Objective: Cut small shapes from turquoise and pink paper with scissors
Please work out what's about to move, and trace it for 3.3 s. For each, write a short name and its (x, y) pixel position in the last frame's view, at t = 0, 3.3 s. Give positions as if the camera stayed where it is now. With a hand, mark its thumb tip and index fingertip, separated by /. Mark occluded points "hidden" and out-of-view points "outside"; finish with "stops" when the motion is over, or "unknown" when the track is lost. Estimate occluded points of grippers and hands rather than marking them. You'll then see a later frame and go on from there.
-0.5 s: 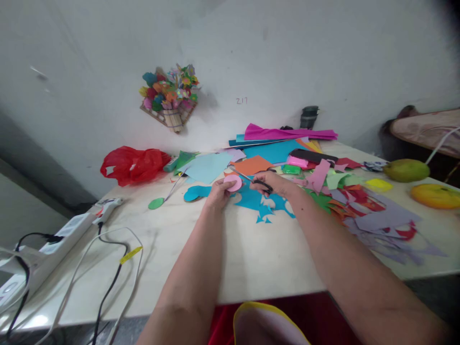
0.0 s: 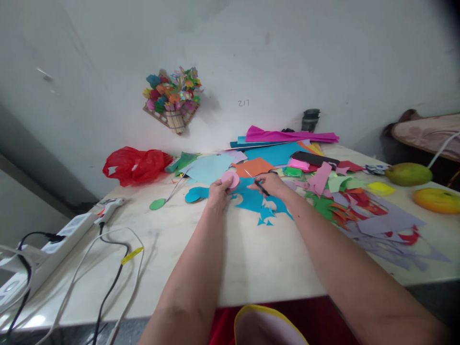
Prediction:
pink paper circle: (231, 179) (240, 186)
black-handled scissors: (257, 183) (280, 179)
left hand: (235, 176)/(233, 178) (238, 177)/(235, 187)
right hand: (246, 188)/(251, 185) (279, 179)/(281, 176)

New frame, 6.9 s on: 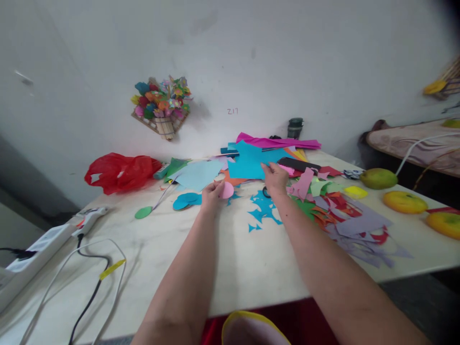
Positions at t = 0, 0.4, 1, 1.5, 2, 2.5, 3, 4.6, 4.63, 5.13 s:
turquoise paper sheet with cut edges: (249, 162) (246, 167) (242, 172) (241, 167) (245, 166) stops
left hand: (225, 181)/(223, 188) (220, 178)/(220, 186) (227, 180)/(222, 188) (227, 178)/(216, 174) (224, 175)/(229, 179) (232, 182)/(234, 187) (232, 181)/(232, 186) (233, 184)/(229, 190) (233, 184)/(229, 190) (230, 180)/(230, 187)
right hand: (262, 164)/(261, 170) (261, 168)/(270, 176) (251, 171)/(266, 178) (231, 184)/(233, 182) (230, 183)/(238, 183) stops

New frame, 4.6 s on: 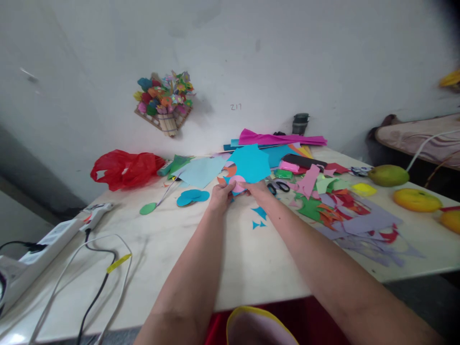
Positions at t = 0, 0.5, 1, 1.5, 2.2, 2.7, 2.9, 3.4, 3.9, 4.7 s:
pink paper circle: (238, 184) (238, 184) (237, 184) (237, 185) (236, 184) (235, 186) (230, 183) (227, 183) (226, 183) (222, 182)
black-handled scissors: (276, 185) (276, 185) (276, 185) (276, 185) (276, 185) (276, 185) (276, 185) (269, 182) (269, 179) (259, 184)
turquoise paper sheet with cut edges: (251, 164) (250, 162) (250, 163) (249, 164) (247, 162) (245, 164) (239, 164) (232, 166) (224, 176) (227, 178)
left hand: (236, 181)/(232, 187) (234, 176)/(234, 184) (233, 177)/(236, 181) (237, 181)/(237, 183) (237, 179)/(234, 187) (239, 181)/(234, 187) (235, 179)/(230, 183) (231, 178)/(226, 182) (229, 179)/(224, 180) (223, 179)/(218, 182)
right hand: (236, 183)/(244, 181) (236, 182)/(244, 180) (236, 182)/(245, 179) (235, 181)/(242, 181) (235, 180)/(244, 180) (235, 183)/(243, 182) (244, 187)/(247, 189) (275, 188)/(276, 184) (274, 183)/(275, 181) (250, 183)/(259, 188)

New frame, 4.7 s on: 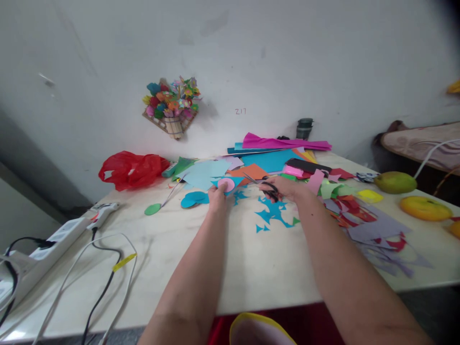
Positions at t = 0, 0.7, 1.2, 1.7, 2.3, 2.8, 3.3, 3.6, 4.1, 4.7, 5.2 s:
black-handled scissors: (267, 188) (255, 194) (248, 196) (245, 197) (236, 199) (232, 200) stops
turquoise paper sheet with cut edges: (231, 181) (230, 180) (227, 180) (226, 180) (224, 181) stops
right hand: (254, 187)/(263, 192) (244, 194)/(253, 200) (235, 192)/(244, 199) (234, 188)/(241, 199) (224, 189)/(230, 200) (221, 189)/(229, 202) (221, 188)/(228, 201) (221, 187)/(228, 200) (220, 190)/(229, 202) stops

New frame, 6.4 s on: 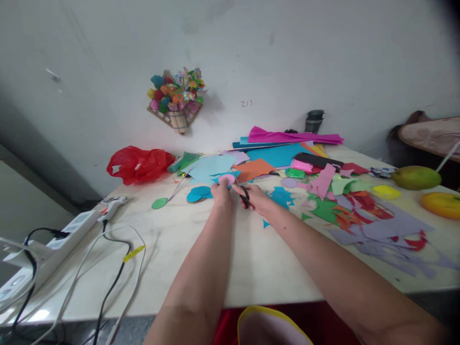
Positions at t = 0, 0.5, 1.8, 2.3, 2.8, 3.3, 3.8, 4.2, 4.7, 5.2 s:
black-handled scissors: (244, 195) (245, 195) (245, 193) (246, 192) (248, 192) (249, 192) stops

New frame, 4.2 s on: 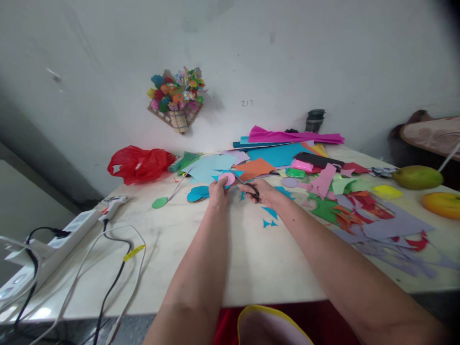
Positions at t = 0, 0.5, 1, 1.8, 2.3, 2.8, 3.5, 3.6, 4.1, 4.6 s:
turquoise paper sheet with cut edges: (233, 173) (233, 173) (236, 173) (236, 174) (237, 174) (237, 174) (237, 175) (237, 175) (240, 175) (243, 174)

